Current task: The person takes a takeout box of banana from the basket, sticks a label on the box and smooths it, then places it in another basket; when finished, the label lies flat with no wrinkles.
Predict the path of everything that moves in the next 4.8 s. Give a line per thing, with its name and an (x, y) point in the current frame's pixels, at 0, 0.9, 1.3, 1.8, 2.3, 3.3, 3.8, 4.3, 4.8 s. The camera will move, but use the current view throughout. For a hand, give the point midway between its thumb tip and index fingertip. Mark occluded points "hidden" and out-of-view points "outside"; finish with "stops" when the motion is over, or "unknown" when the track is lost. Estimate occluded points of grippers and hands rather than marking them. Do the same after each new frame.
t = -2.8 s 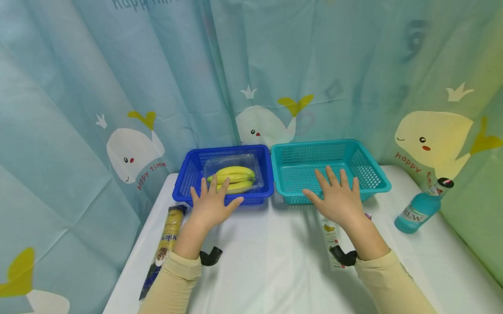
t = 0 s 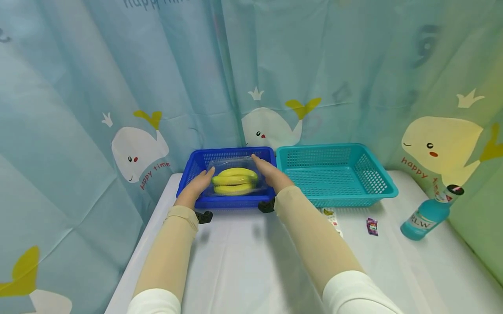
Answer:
clear plastic box of bananas: (236, 177) (234, 178) (232, 176) (236, 169) (248, 173) (268, 196) (274, 215) (277, 232) (279, 234)
right hand: (264, 158) (262, 162) (263, 159) (270, 150) (285, 149) (313, 171) (318, 189) (320, 204) (319, 208)

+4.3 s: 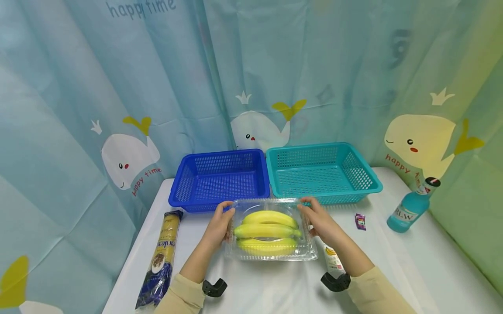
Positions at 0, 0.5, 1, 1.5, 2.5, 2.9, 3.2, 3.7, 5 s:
left hand: (243, 205) (246, 209) (247, 210) (247, 210) (247, 213) (280, 230) (316, 260) (339, 290) (338, 289)
right hand: (308, 202) (308, 206) (308, 207) (307, 207) (313, 208) (321, 212) (327, 214) (333, 220) (333, 232)

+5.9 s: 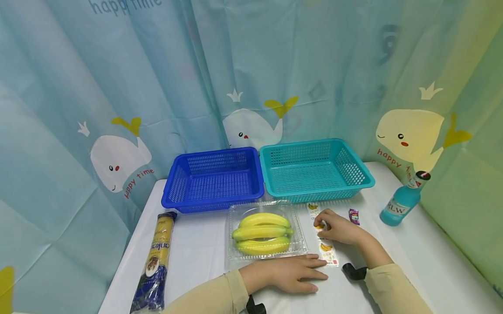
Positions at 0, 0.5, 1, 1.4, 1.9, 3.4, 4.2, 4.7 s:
white banana sticker label: (321, 229) (321, 229) (320, 229) (321, 230) (321, 229) (325, 219) (327, 210) (327, 209)
right hand: (326, 231) (325, 233) (326, 232) (329, 235) (328, 235) (337, 213) (337, 211) (335, 208)

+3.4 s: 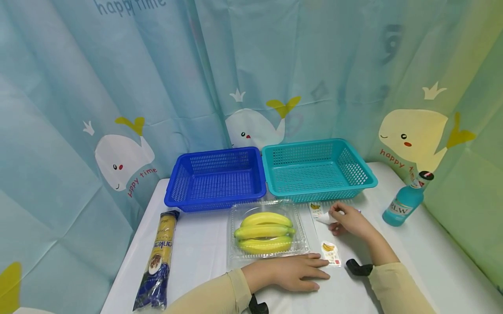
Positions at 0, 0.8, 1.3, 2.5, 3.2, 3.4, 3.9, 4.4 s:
white banana sticker label: (327, 219) (329, 210) (329, 209) (329, 205) (317, 199) (312, 197) (291, 197) (274, 210)
left hand: (334, 283) (336, 289) (316, 260) (239, 209) stops
right hand: (339, 213) (339, 211) (337, 208) (339, 201) (326, 195) (319, 194) (301, 193) (283, 207)

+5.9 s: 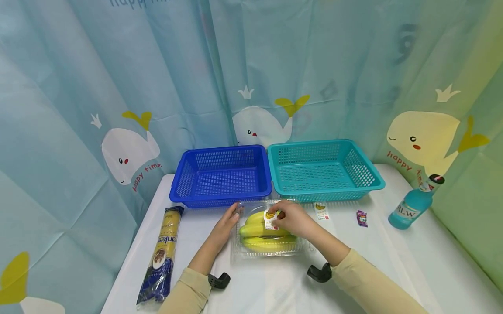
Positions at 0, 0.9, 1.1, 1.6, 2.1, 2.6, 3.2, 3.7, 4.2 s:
right hand: (280, 220) (280, 221) (283, 220) (286, 223) (282, 226) (279, 226) (277, 215) (295, 205) (311, 201)

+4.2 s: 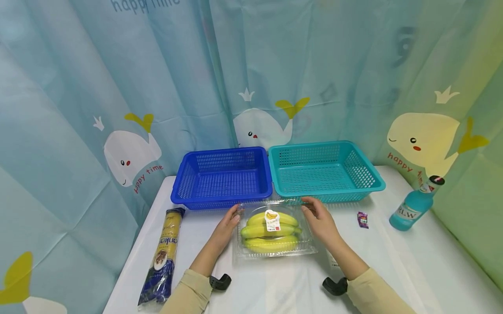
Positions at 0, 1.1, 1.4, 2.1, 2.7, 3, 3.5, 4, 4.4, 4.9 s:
clear plastic box of bananas: (272, 229) (272, 230) (272, 230) (272, 230) (275, 230) (277, 225) (284, 211) (294, 194) (300, 182) (307, 173)
white banana sticker label: (273, 221) (272, 221) (273, 221) (272, 221) (276, 221) (278, 216) (284, 202) (294, 184) (302, 171) (308, 162)
left hand: (248, 210) (247, 210) (248, 210) (246, 209) (247, 208) (247, 202) (253, 187) (262, 173) (268, 166) (275, 162)
right hand: (312, 202) (311, 207) (311, 207) (311, 207) (315, 205) (318, 198) (328, 185) (340, 173) (348, 163) (354, 157)

